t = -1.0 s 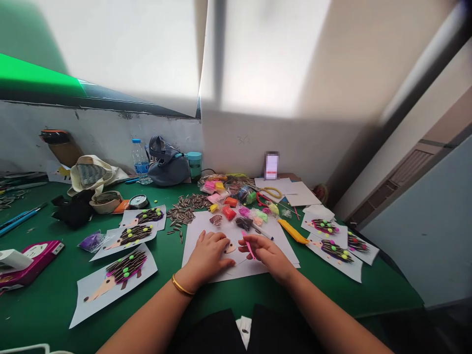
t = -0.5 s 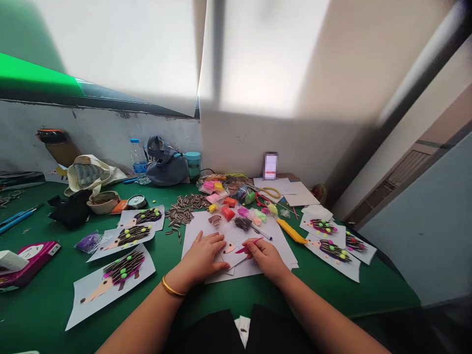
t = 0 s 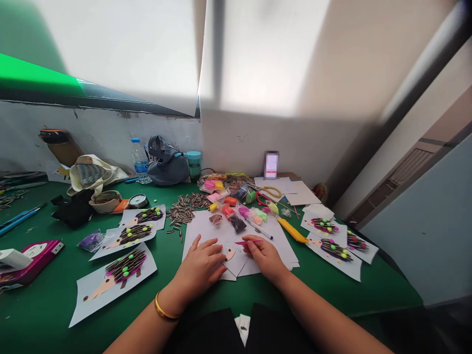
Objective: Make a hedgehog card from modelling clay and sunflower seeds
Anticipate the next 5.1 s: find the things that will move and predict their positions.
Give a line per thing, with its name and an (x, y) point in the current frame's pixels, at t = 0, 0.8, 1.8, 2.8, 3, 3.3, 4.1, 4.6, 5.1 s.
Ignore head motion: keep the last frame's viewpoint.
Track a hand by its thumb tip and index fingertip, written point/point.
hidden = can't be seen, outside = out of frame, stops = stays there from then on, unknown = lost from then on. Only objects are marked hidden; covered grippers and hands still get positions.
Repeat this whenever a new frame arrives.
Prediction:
pink sculpting tool: (245, 243) (246, 247) (247, 253) (239, 257) (239, 258) (237, 260) (233, 260) stops
left hand: (222, 267)/(227, 261) (229, 273)/(234, 255) (228, 263)/(226, 236) (226, 261)/(225, 241) stops
right hand: (248, 241)/(242, 239) (247, 247)/(244, 246) (245, 254)/(240, 255) (240, 260)/(233, 259) (239, 260)/(233, 259) (238, 262)/(232, 261) stops

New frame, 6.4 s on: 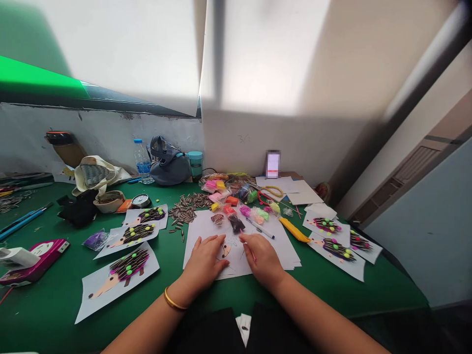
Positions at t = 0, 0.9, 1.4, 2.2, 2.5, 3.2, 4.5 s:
pink sculpting tool: (249, 251) (262, 243) (270, 245) (283, 247) stops
bag of black clay: (237, 224) (237, 224) (237, 224) (237, 224) (251, 222) (250, 220) (247, 236)
left hand: (224, 260)/(227, 238) (224, 259)/(226, 235) (217, 228)/(218, 217) (217, 224)/(220, 227) (214, 225)/(218, 227) (209, 227)/(221, 221) (236, 235)/(239, 234)
right hand: (246, 246)/(238, 239) (262, 241)/(253, 236) (270, 238)/(256, 235) (258, 213)/(257, 215) (258, 213)/(258, 210) (253, 225)/(254, 221) (246, 241)/(243, 233)

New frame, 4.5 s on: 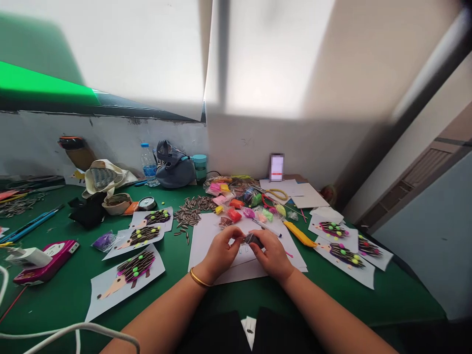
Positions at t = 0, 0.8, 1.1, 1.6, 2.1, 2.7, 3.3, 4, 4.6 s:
bag of black clay: (252, 239) (251, 240) (253, 242) (250, 243) (248, 240) (247, 240) (253, 238) (245, 223) (244, 230)
left hand: (241, 238)/(244, 237) (246, 244)/(249, 236) (246, 242)/(248, 238) (245, 244)/(246, 241) (241, 239)/(241, 245) (244, 241)/(242, 241) (245, 236)/(245, 234) (239, 225)/(242, 223) (238, 231)/(240, 232)
right hand: (251, 244)/(248, 236) (252, 244)/(247, 239) (250, 247)/(246, 239) (249, 245)/(246, 238) (250, 243)/(245, 239) (248, 242)/(244, 235) (247, 242)/(246, 231) (241, 225)/(239, 220) (241, 231)/(238, 224)

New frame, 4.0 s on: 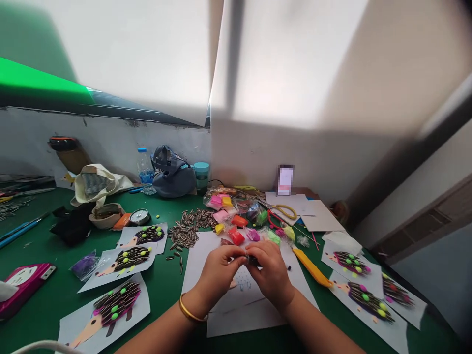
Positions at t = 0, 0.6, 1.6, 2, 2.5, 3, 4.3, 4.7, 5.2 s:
white card with hedgehog drawing: (243, 287) (243, 287) (243, 287) (243, 287) (243, 287) (243, 287) (243, 287) (243, 287) (241, 274)
bag of black clay: (252, 260) (249, 277) (253, 277) (252, 277) (254, 275) (255, 271) (246, 236) (249, 243) (249, 237)
left hand: (244, 259)/(248, 256) (242, 265)/(244, 267) (246, 265)/(248, 266) (249, 270)/(245, 272) (249, 272)/(247, 274) (243, 269)/(250, 266) (237, 255)/(236, 253) (228, 247)/(230, 244) (231, 250)/(235, 245)
right hand: (246, 259)/(245, 254) (246, 267)/(243, 258) (254, 266)/(247, 258) (252, 273)/(245, 268) (254, 275)/(249, 274) (252, 271)/(250, 267) (248, 246)/(241, 244) (258, 250)/(248, 243) (260, 261)/(250, 257)

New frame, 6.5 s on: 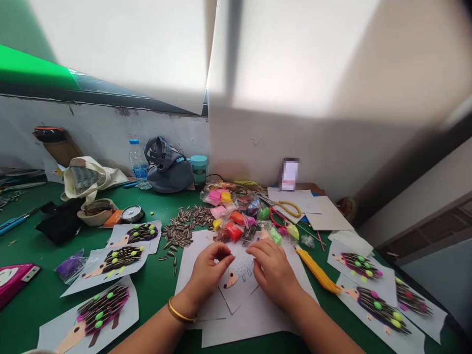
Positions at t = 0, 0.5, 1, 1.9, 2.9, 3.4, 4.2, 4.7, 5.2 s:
white card with hedgehog drawing: (240, 275) (240, 275) (240, 275) (240, 275) (240, 275) (240, 275) (240, 274) (241, 268) (241, 264)
left hand: (232, 255)/(231, 254) (233, 256)/(229, 260) (231, 255)/(231, 253) (240, 264)/(234, 267) (259, 314)/(258, 309) (263, 343)/(269, 322) (224, 250)/(227, 245) (226, 258)/(231, 250) (224, 257)/(230, 251)
right hand: (259, 260)/(246, 253) (261, 260)/(249, 254) (261, 264)/(250, 259) (259, 262)/(249, 257) (272, 257)/(267, 256) (269, 265)/(263, 264) (267, 250)/(263, 250) (261, 248)/(256, 247) (259, 252)/(253, 252)

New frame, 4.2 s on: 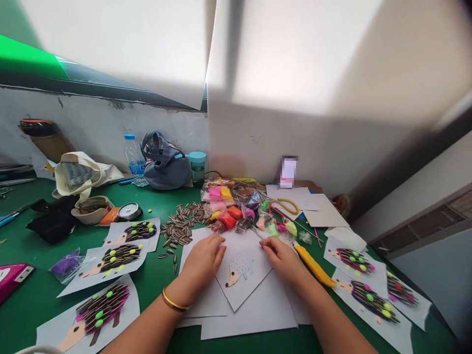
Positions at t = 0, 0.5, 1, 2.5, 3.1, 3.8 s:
white card with hedgehog drawing: (241, 271) (242, 264) (242, 260) (241, 264) (248, 262) (241, 262)
left hand: (224, 247)/(227, 242) (226, 255)/(230, 247) (224, 255)/(230, 249) (223, 252)/(231, 248) (239, 271)/(243, 268) (271, 348)/(270, 297)
right hand: (266, 246)/(262, 247) (260, 245)/(255, 244) (258, 249)/(253, 249) (260, 250)/(255, 250) (263, 253)/(258, 254) (268, 266)/(258, 255)

